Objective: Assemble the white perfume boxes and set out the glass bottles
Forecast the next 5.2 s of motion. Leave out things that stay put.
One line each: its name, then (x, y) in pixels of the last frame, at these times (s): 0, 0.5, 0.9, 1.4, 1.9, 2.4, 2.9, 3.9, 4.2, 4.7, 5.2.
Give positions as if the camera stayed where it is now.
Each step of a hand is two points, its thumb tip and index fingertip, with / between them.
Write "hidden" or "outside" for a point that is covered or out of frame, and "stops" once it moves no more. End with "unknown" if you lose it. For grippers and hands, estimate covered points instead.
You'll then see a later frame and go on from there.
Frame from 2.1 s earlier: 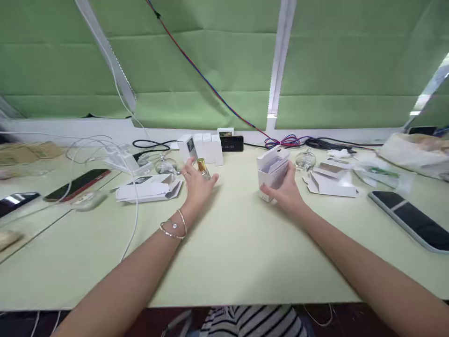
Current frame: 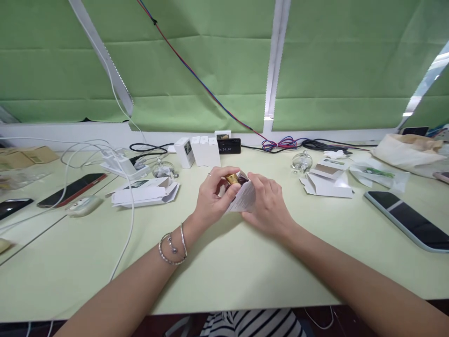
white printed perfume box: (244, 195) (258, 185) (247, 195) (249, 198) (249, 198) (249, 198) (248, 198) (248, 197) (248, 197) (249, 198) (247, 194)
left hand: (238, 186)/(238, 171) (250, 191)/(252, 180) (237, 186)/(230, 172) (243, 191)/(237, 176) (244, 190)/(244, 184) (243, 191)/(246, 187) (233, 182)/(234, 178) (233, 181)/(233, 176) (233, 183)/(234, 179) (233, 185)/(236, 184) (236, 187)/(238, 177)
right hand: (247, 207)/(247, 175) (244, 198)/(269, 168) (250, 195)/(264, 168) (257, 194)/(263, 177) (257, 193)/(256, 181) (262, 185)/(263, 186) (265, 184)/(261, 184) (264, 187)/(259, 186) (267, 186)/(258, 185) (270, 186)/(258, 187) (255, 199)/(255, 182)

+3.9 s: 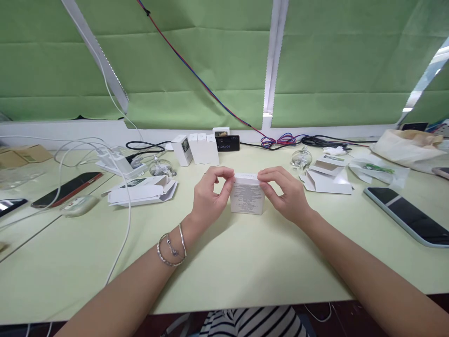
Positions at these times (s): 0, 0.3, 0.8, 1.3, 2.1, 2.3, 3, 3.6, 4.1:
white printed perfume box: (247, 195) (247, 195) (248, 195) (247, 192) (223, 151) stops
white perfume box with green picture: (142, 187) (142, 187) (142, 187) (142, 187) (142, 187) (142, 187) (141, 191) (214, 173) (235, 178)
plain white cardboard box insert: (135, 198) (135, 198) (135, 198) (135, 198) (135, 198) (135, 198) (135, 201) (197, 180) (228, 192)
left hand: (231, 179)/(231, 174) (231, 180)/(233, 177) (231, 182)/(234, 182) (235, 185)/(237, 175) (232, 199)/(231, 196) (232, 198)/(230, 196) (190, 187)/(183, 186) (237, 185)/(237, 170) (223, 174)/(222, 169)
right hand: (263, 185)/(258, 183) (266, 184)/(257, 183) (269, 183)/(257, 184) (254, 197)/(254, 179) (224, 160)/(224, 144) (227, 165)/(239, 145) (241, 203)/(243, 189) (251, 186)/(248, 178) (240, 191)/(248, 174)

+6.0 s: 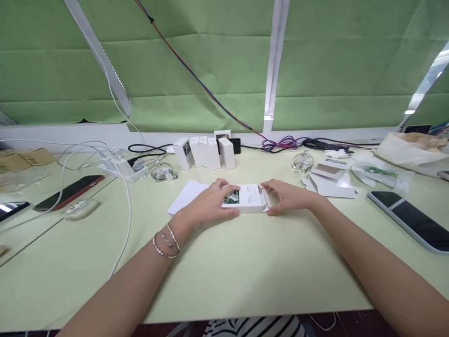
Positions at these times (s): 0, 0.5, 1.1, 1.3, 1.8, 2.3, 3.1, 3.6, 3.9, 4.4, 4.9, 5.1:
white perfume box with green picture: (243, 198) (243, 198) (242, 198) (242, 198) (243, 198) (267, 189) (288, 184) stops
plain white cardboard box insert: (186, 197) (186, 197) (186, 197) (186, 197) (186, 197) (186, 197) (242, 204) (240, 201) (239, 201) (220, 225) (229, 224) (231, 191)
left hand: (237, 212)/(240, 190) (237, 213)/(240, 190) (237, 212)/(239, 189) (237, 212)/(239, 189) (240, 212)/(242, 189) (236, 205)/(233, 181) (229, 190)/(231, 190) (233, 192)/(224, 184) (232, 194)/(227, 184) (234, 191)/(228, 182) (220, 195)/(222, 189) (212, 192)/(209, 186)
right hand: (269, 213)/(261, 185) (265, 211)/(261, 192) (264, 206)/(258, 188) (261, 194)/(260, 185) (250, 211)/(243, 186) (285, 197)/(275, 185) (244, 201)/(246, 195) (245, 215)/(245, 185) (242, 225)/(243, 186) (251, 195)/(247, 192) (242, 220)/(244, 223) (250, 197)/(247, 188)

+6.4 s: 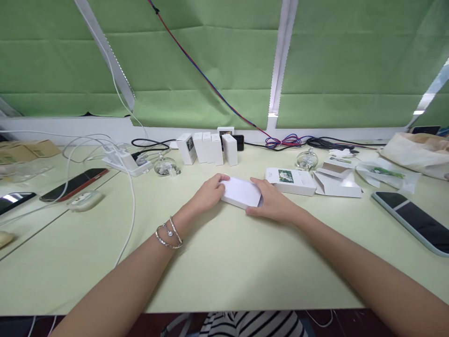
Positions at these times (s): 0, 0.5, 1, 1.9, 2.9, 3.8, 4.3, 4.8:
plain white cardboard box insert: (241, 192) (241, 194) (244, 199) (241, 196) (238, 172) (242, 173) (243, 168) (249, 183)
left hand: (224, 185)/(229, 180) (226, 186)/(228, 181) (246, 213)/(241, 185) (245, 207)/(240, 181) unknown
right hand: (247, 211)/(250, 179) (248, 213)/(250, 180) (256, 218)/(251, 179) (252, 213)/(249, 179) (248, 202)/(246, 178) (248, 203)/(244, 180) (260, 179)/(262, 177) (245, 197)/(252, 173)

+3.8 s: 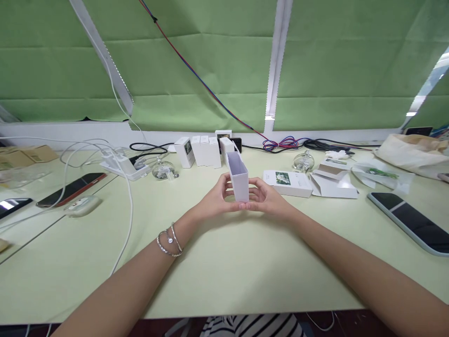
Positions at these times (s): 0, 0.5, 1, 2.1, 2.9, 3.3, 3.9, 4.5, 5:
plain white cardboard box insert: (239, 177) (240, 171) (246, 186) (239, 200) (238, 198) (238, 200) (237, 190) (229, 174) (225, 172)
right hand: (245, 206)/(241, 183) (257, 182)/(259, 180) (242, 200)/(249, 176) (249, 218)/(245, 187) (252, 211)/(245, 188) (253, 217)/(246, 190) (252, 204)/(249, 182) (245, 198)/(248, 176) (261, 199)/(263, 167)

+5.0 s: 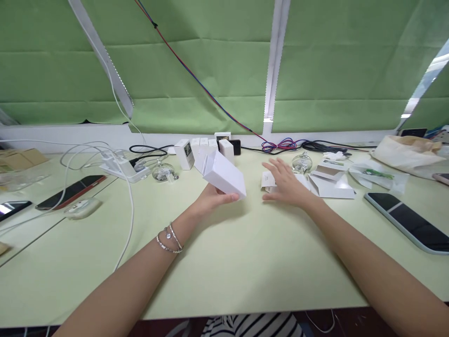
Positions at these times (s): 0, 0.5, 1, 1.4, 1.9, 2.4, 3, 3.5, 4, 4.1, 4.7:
white perfume box with green picture: (286, 185) (257, 184) (252, 192) (252, 190) (253, 185) (253, 183) (265, 180) (265, 190) stops
plain white cardboard box insert: (224, 174) (222, 177) (224, 174) (231, 179) (228, 180) (244, 194) (271, 163) hidden hidden hidden hidden
round clear glass bottle with silver top: (164, 172) (164, 172) (164, 172) (164, 172) (164, 172) (164, 172) (164, 172) (164, 172) (170, 173) (179, 171) (238, 192)
left hand: (240, 195)/(238, 178) (231, 202)/(242, 184) (243, 197)/(240, 182) (250, 204)/(245, 186) (240, 199)/(240, 177) (241, 198)/(250, 190) (215, 180)/(216, 159) (158, 172)/(141, 169) (173, 176)/(164, 171) (180, 177)/(173, 170) (234, 198)/(237, 186)
right hand: (260, 200)/(262, 168) (257, 201)/(255, 171) (248, 214)/(248, 178) (246, 210)/(248, 174) (247, 206)/(251, 171) (249, 203)/(254, 170) (261, 187)/(266, 168) (272, 179)/(271, 172) (269, 180)/(266, 173) (269, 179)/(266, 174) (250, 203)/(241, 202)

